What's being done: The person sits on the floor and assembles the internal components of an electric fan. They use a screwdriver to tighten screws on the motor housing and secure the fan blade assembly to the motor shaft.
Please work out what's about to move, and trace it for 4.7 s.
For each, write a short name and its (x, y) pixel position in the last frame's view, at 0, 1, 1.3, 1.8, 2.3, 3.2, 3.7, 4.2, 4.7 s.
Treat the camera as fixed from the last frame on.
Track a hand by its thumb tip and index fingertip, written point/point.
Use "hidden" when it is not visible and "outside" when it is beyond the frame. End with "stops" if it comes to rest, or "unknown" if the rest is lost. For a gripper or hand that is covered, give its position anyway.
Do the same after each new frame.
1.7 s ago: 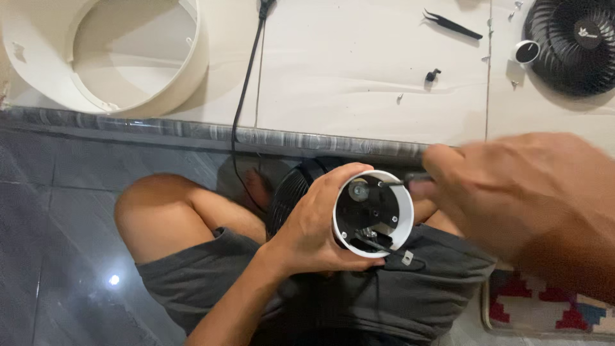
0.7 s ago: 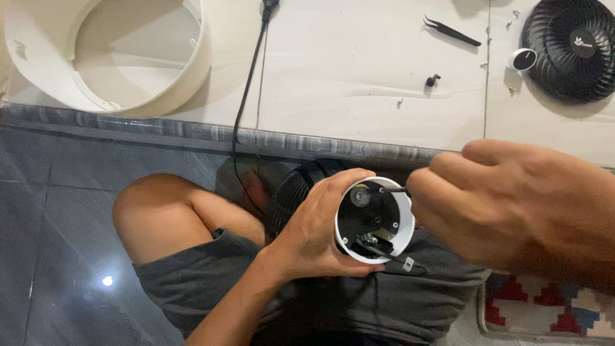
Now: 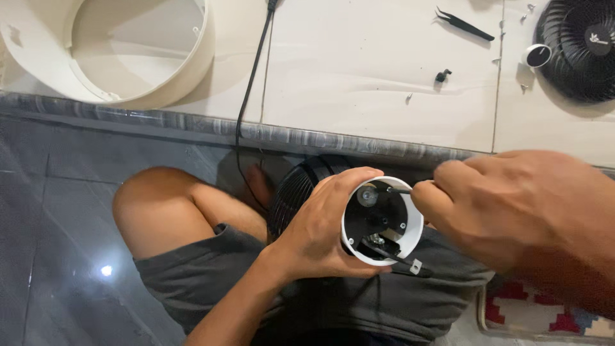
black-handled screwdriver: (409, 191) (466, 126) (432, 101) (430, 96) (369, 215) (352, 204) (434, 201) (415, 217) (408, 217)
left hand: (386, 271)/(375, 174) (383, 280)/(378, 171) (361, 176)/(368, 147) (371, 154)/(374, 149) (348, 225)/(369, 181) (349, 239)/(369, 178) stops
right hand: (444, 226)/(446, 207) (472, 132)/(459, 116) (422, 109)/(427, 101) (421, 98)/(423, 102) (377, 226)/(366, 207) (365, 213)/(360, 194) (433, 229)/(440, 194) (432, 243)/(428, 212) (426, 245)/(423, 217)

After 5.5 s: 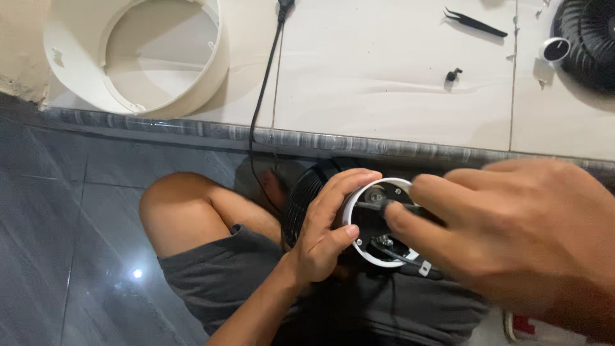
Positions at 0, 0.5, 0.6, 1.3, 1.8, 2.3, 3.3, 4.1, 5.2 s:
left hand: (352, 235)/(371, 178) (355, 232)/(369, 177) (355, 232)/(369, 178) (352, 229)/(369, 179) (352, 231)/(368, 178) (383, 232)/(373, 182) (376, 208)/(375, 180) (350, 239)/(369, 166) (387, 259)/(366, 177)
right hand: (426, 240)/(404, 209) (426, 224)/(430, 203) (425, 215)/(441, 201) (400, 237)/(408, 207) (418, 234)/(434, 202) (415, 237)/(423, 196) (418, 238)/(431, 219) (407, 208)/(452, 180) (420, 247)/(448, 226)

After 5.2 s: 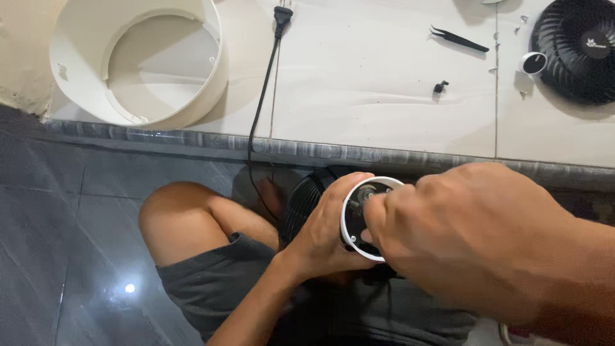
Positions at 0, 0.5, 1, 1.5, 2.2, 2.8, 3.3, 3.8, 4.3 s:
black-handled screwdriver: hidden hidden hidden hidden (433, 190) (446, 119) (437, 131) (428, 118) (428, 118)
white fan motor housing with black rear grille: (379, 219) (380, 220) (381, 220) (383, 222) (386, 219) (398, 222) stops
small black plastic crank piece: (440, 87) (440, 87) (440, 87) (440, 87) (440, 87) (440, 87) (440, 87) (448, 99) (466, 100)
left hand: (385, 257)/(364, 177) (384, 258)/(365, 176) (388, 261)/(368, 179) (388, 261)/(367, 179) (388, 257)/(369, 177) (392, 268)/(380, 175) (413, 135)/(423, 117) (408, 126)/(412, 121) (406, 118)/(409, 111)
right hand: (417, 242)/(442, 221) (409, 233)/(421, 215) (413, 240)/(421, 220) (399, 237)/(417, 221) (447, 212)/(450, 174) (450, 127)/(456, 117) (428, 137)/(434, 125) (442, 108)/(450, 91) (459, 110)/(467, 92)

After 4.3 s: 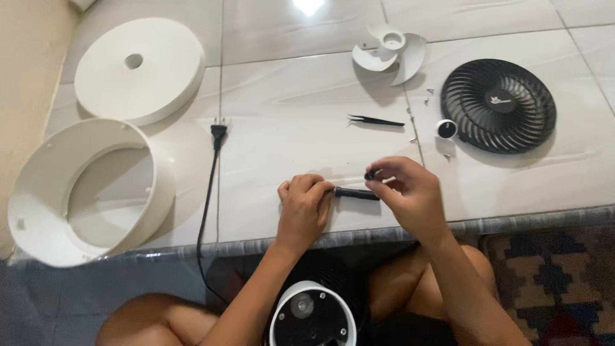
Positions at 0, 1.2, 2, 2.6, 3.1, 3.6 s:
small black plastic crank piece: (371, 174) (352, 270) (350, 272) (330, 285) (320, 293) (320, 289)
left hand: (332, 194)/(332, 188) (332, 198)/(328, 174) (332, 200)/(333, 179) (333, 191)/(327, 173) stops
right hand: (368, 183)/(371, 166) (354, 279)/(362, 255) (351, 285)/(362, 256) (336, 294)/(336, 279) (330, 303)/(332, 289) (326, 297)/(323, 278)

